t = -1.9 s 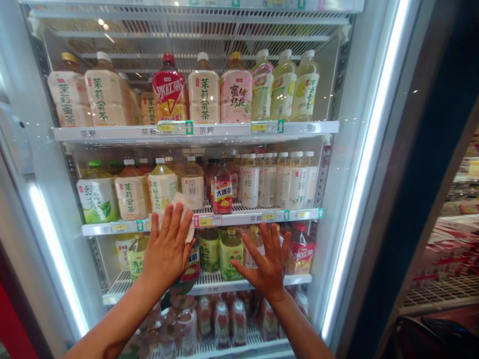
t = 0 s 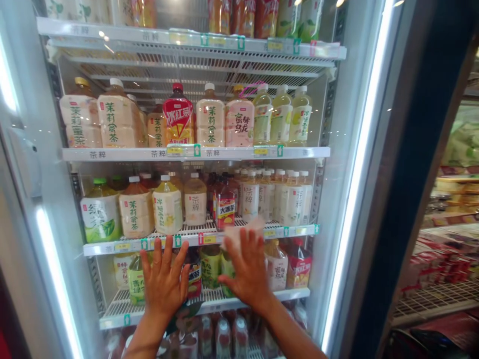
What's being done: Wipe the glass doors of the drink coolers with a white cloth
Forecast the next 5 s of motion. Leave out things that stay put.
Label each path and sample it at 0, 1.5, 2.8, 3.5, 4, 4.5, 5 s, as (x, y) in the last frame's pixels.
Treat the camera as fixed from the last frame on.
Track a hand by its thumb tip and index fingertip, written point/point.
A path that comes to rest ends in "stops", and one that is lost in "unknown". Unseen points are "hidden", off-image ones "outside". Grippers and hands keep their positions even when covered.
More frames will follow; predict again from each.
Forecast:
white cloth: (245, 232) (242, 237) (219, 256) (205, 154) (166, 206) (183, 189) (274, 129)
left hand: (188, 264)/(186, 244) (187, 265)/(186, 246) (186, 266)/(185, 247) (166, 253)/(160, 231) (144, 236)/(132, 212) (159, 230)/(151, 205) (193, 220)/(193, 193)
right hand: (223, 274)/(235, 234) (221, 284)/(228, 251) (222, 296)/(213, 257) (190, 231)/(182, 182) (179, 248)/(156, 206) (198, 240)/(175, 202) (236, 193)/(244, 145)

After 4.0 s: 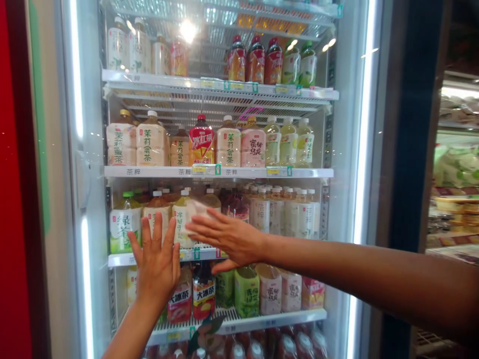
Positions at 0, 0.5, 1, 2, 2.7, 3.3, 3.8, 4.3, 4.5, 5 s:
white cloth: (198, 216) (213, 202) (293, 154) (294, 158) (226, 144) (224, 148) (253, 260) (263, 244) (272, 266) (279, 272)
left hand: (177, 245)/(174, 221) (191, 239)/(190, 215) (221, 230)/(227, 206) (244, 191)/(254, 162) (193, 171)/(196, 139) (182, 207)/(182, 178) (226, 279)/(228, 253) (224, 280)/(231, 260) stops
right hand: (210, 256)/(190, 217) (227, 249)/(207, 213) (259, 207)/(268, 166) (285, 198)/(280, 164) (229, 191)/(211, 150) (219, 209)/(211, 165) (229, 284)/(238, 251) (235, 281)/(247, 253) (239, 288)/(248, 261) (245, 292)/(262, 262)

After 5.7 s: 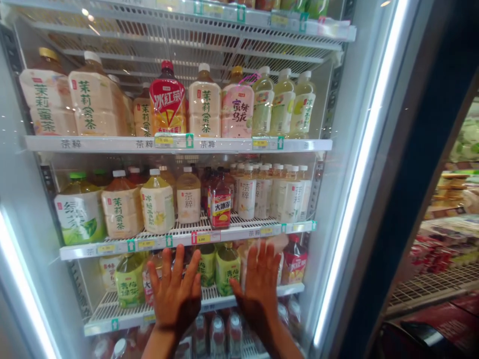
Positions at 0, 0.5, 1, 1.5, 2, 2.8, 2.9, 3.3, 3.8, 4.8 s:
white cloth: (270, 249) (239, 284) (229, 304) (221, 272) (215, 271) (162, 267) (161, 301) (167, 294) (214, 295) (286, 193)
left hand: (197, 269)/(197, 252) (196, 268)/(199, 251) (186, 309)/(192, 291) (183, 318)/(190, 298) (172, 326)/(176, 311) (116, 306)/(106, 289) (115, 306)/(104, 289) (120, 302)/(109, 284) (166, 290)/(162, 271) (212, 235)/(220, 209)
right hand: (230, 274)/(251, 248) (209, 292)/(225, 265) (204, 318)/(209, 292) (192, 327)/(202, 289) (177, 342)/(194, 289) (115, 341)/(138, 283) (117, 354)/(137, 296) (131, 337)/(147, 287) (192, 328)/(203, 286) (247, 238)/(267, 196)

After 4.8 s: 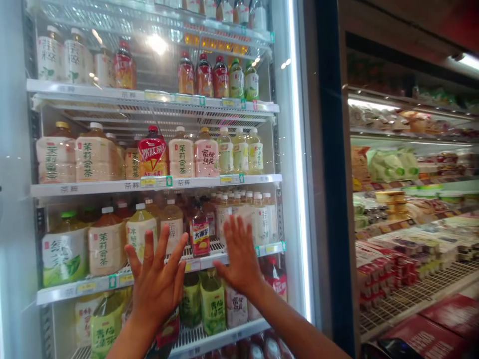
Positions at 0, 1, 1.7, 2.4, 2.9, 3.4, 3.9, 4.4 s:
white cloth: (242, 221) (171, 191) (109, 192) (104, 153) (157, 167) (226, 143) (223, 197) (264, 181)
left hand: (185, 261)/(186, 238) (129, 221)/(128, 193) (92, 232)/(83, 203) (79, 233)/(63, 203) (123, 229)/(118, 201) unknown
right hand: (216, 263)/(229, 225) (165, 241)/(152, 198) (116, 234)/(95, 190) (108, 203)/(97, 158) (155, 220)/(142, 176) (197, 200)/(200, 158) (225, 234)/(220, 192) (238, 227)/(246, 189)

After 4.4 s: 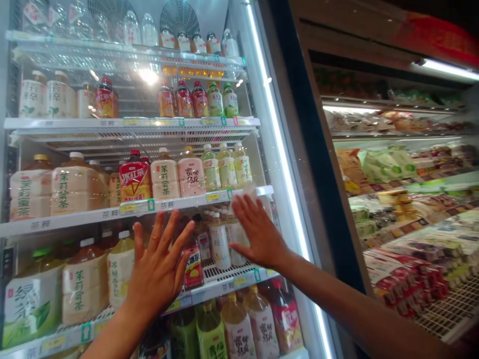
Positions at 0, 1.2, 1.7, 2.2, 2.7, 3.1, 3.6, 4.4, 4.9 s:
white cloth: (247, 198) (242, 238) (207, 290) (204, 350) (193, 357) outside (258, 326) (290, 299) (286, 281)
right hand: (224, 253)/(228, 209) (201, 296)/(220, 251) (171, 351)/(184, 307) outside/(181, 340) outside/(179, 343) outside/(186, 357) outside/(242, 325) (258, 343)/(277, 298) (255, 328)/(274, 289)

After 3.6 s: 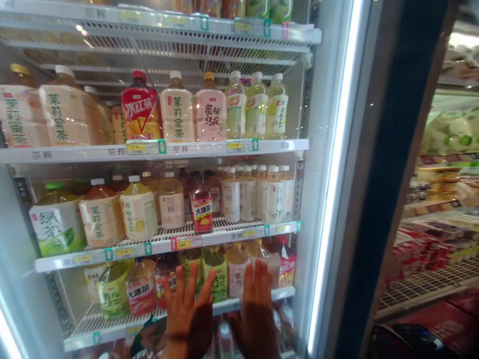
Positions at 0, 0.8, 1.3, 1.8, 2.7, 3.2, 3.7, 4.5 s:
white cloth: (266, 268) (303, 251) (305, 235) (255, 274) (160, 284) (180, 255) (227, 244) (268, 224)
left hand: (209, 292)/(212, 272) (242, 286)/(249, 266) (213, 292)/(217, 273) (192, 294)/(188, 274) (119, 315)/(99, 298) (133, 311)/(117, 293) (174, 293)/(167, 276) (197, 282)/(200, 262)
right hand: (225, 310)/(250, 266) (264, 281)/(289, 249) (263, 269)/(288, 241) (220, 301)/(248, 264) (108, 351)/(139, 285) (128, 333)/(158, 274) (187, 297)/(212, 253) (222, 274)/(247, 236)

